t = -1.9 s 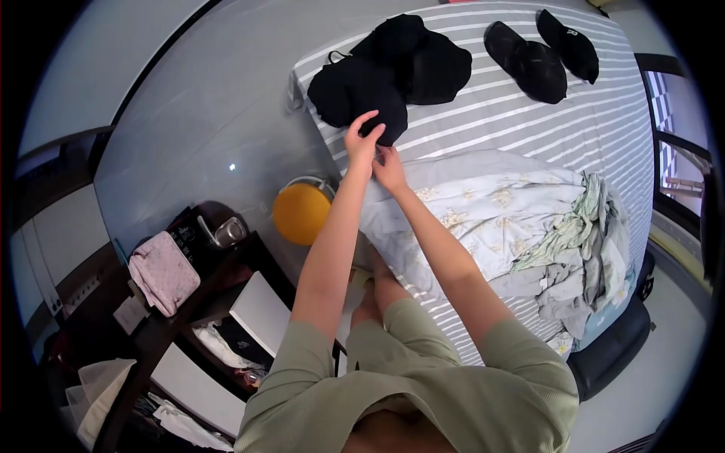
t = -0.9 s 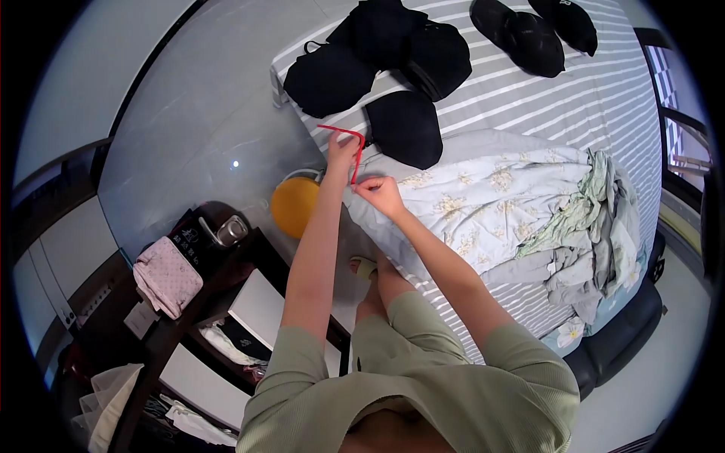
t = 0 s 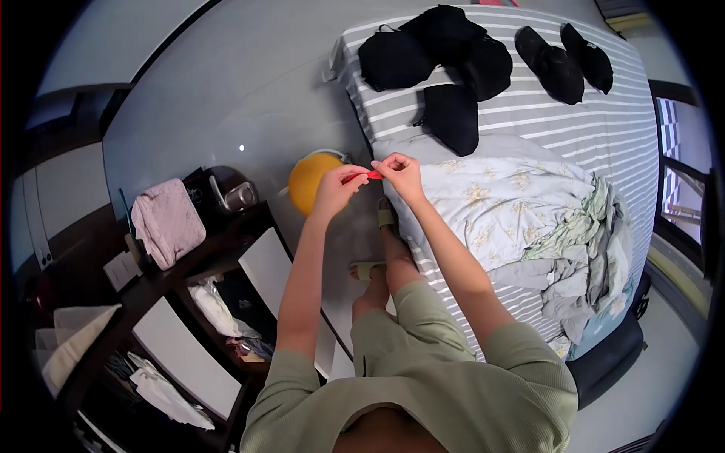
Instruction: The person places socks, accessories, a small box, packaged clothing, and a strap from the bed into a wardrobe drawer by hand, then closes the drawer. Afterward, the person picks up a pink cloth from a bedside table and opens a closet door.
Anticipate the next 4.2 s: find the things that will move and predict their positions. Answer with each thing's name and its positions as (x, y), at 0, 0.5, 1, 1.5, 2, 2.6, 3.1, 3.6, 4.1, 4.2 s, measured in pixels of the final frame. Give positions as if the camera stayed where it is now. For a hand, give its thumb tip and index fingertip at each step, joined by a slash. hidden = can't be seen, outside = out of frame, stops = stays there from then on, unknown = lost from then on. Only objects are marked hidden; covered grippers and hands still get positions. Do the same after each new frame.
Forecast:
red strap: (365, 176) (286, 267) (258, 337) (254, 361) (251, 364) (251, 364) (251, 364) (251, 364) hidden hidden
dark drawer with white front: (238, 306) (238, 306) (238, 306) (238, 306) (261, 306) (258, 307) (237, 311) (225, 317) stops
left hand: (365, 178)/(368, 174) (281, 274)/(281, 268) (263, 344)/(259, 342) (269, 371)/(258, 370) (314, 358)/(310, 350) (301, 350)/(303, 340) (261, 359)/(266, 346) (234, 360)/(231, 355) (224, 360)/(218, 355) (224, 359)/(217, 354)
right hand: (376, 165)/(378, 166) (290, 264)/(287, 260) (255, 332)/(250, 330) (276, 359)/(271, 358) (288, 334)/(278, 319) (275, 340)/(266, 315) (243, 338)/(232, 318) (222, 346)/(211, 326) (214, 346)/(205, 330) (215, 347)/(204, 330)

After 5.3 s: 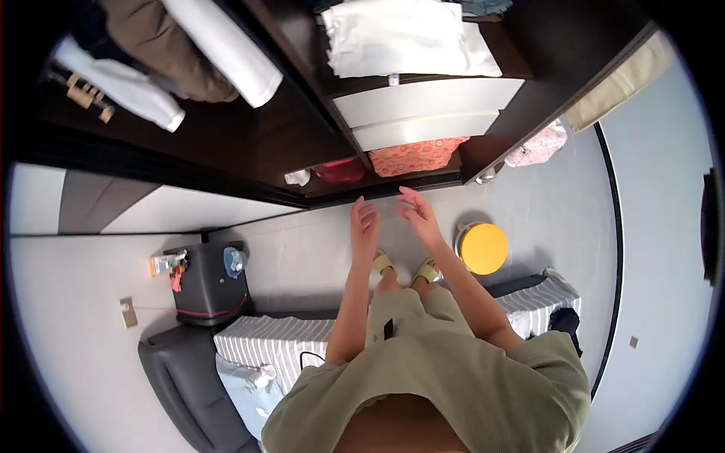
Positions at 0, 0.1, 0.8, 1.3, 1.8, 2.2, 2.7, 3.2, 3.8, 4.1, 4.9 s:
pink cloth: (177, 280) (177, 280) (177, 280) (177, 280) (177, 280) (177, 280) (177, 280) (177, 280) (176, 283) (174, 286) (135, 289)
left hand: (377, 216)/(362, 198) (365, 228)/(353, 209) (242, 286)/(233, 274) (213, 313)/(208, 306) (185, 304)/(183, 300) (178, 313)/(177, 310) (170, 320)/(168, 317) (174, 311)/(174, 308) (184, 300)/(184, 298) (190, 303)/(189, 301) (129, 297)/(130, 294)
right hand: (404, 211)/(402, 188) (396, 223)/(391, 202) (258, 285)/(251, 280) (227, 300)/(226, 302) (181, 278)/(184, 281) (166, 293)/(169, 295) (164, 306)/(165, 308) (173, 294)/(173, 294) (175, 285)/(176, 284) (176, 290)/(175, 289) (121, 282)/(117, 282)

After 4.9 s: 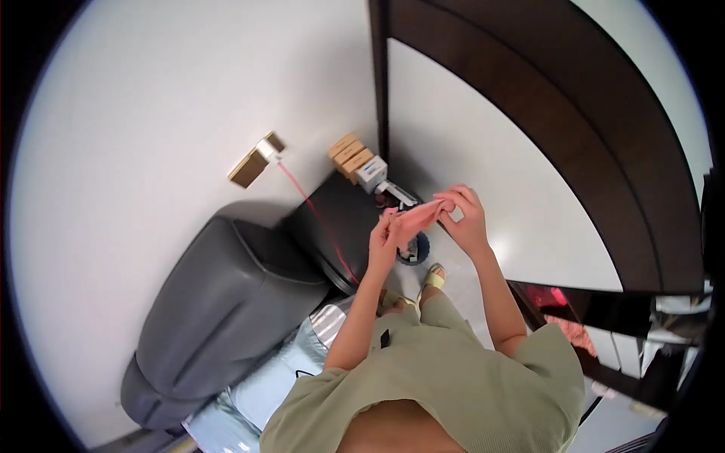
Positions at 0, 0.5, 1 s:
pink cloth: (415, 222) (512, 283) (592, 317)
left hand: (397, 222)/(403, 219) (543, 238)/(532, 253) (622, 288)/(612, 301)
right hand: (447, 209)/(442, 197) (609, 269)/(619, 259) (658, 298)/(668, 295)

